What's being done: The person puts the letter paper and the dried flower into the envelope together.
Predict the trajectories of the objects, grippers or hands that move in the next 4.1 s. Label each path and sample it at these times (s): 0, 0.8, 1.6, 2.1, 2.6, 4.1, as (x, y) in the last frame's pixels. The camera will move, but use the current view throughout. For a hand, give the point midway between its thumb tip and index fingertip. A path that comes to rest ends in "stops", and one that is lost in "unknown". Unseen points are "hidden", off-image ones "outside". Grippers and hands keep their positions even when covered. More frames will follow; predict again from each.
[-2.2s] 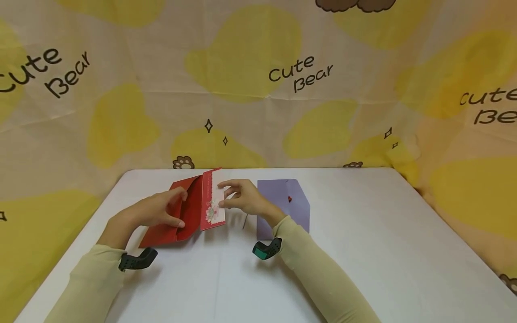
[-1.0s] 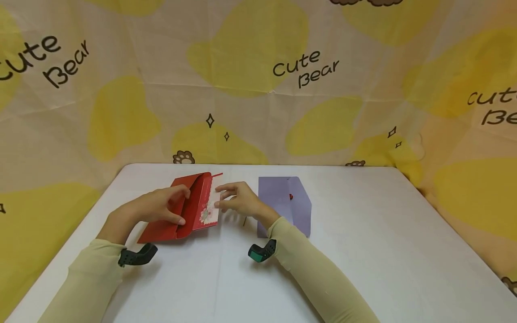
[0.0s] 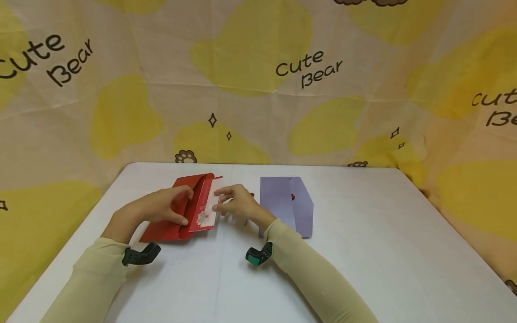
pink floral letter paper: (204, 205) (201, 204) (198, 204) (198, 204) (198, 204) (192, 204)
right hand: (209, 202) (204, 202) (201, 202) (199, 202) (198, 202) (188, 203)

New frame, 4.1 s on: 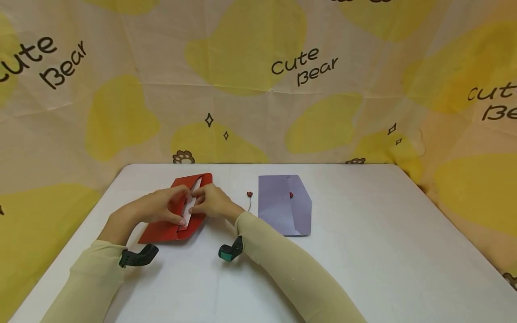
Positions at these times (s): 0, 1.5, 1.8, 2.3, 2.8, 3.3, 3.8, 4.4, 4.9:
right hand: (186, 204) (190, 203) (193, 203) (198, 203) (200, 204) (208, 203) (214, 201) (226, 199) (236, 198)

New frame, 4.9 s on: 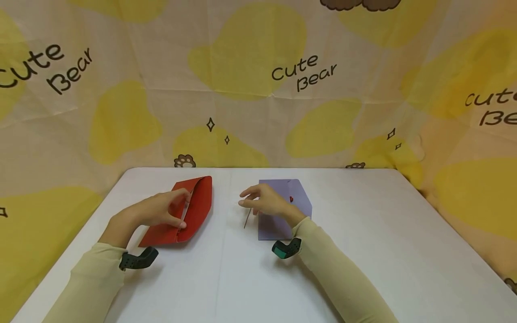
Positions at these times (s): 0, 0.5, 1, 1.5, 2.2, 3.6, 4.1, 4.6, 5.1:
dried red flower with stem: (250, 211) (250, 211) (250, 211) (251, 210) (249, 208) (246, 209) (245, 208) (242, 203) (238, 200)
right hand: (237, 202) (249, 205) (248, 211) (246, 212) (245, 212) (245, 215) (245, 215) (242, 209) (236, 206)

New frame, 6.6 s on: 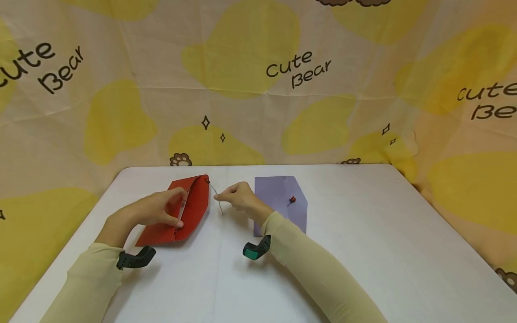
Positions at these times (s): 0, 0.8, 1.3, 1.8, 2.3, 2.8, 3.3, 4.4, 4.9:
dried red flower with stem: (216, 194) (208, 195) (205, 195) (204, 195) (199, 197) (195, 197) (191, 198) hidden hidden
right hand: (214, 201) (204, 202) (203, 202) (201, 202) (196, 203) (194, 200) (192, 203) (196, 196) (203, 195)

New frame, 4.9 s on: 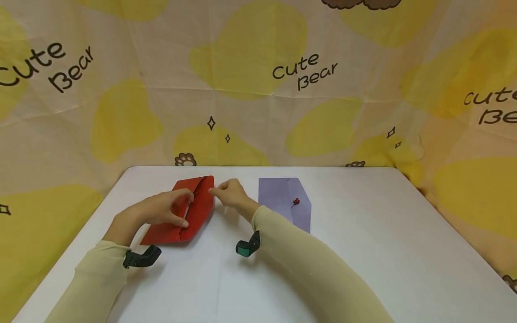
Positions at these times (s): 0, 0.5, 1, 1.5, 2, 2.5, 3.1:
right hand: (208, 195) (214, 198) (219, 199) (221, 201) (223, 201) (225, 201) (232, 204)

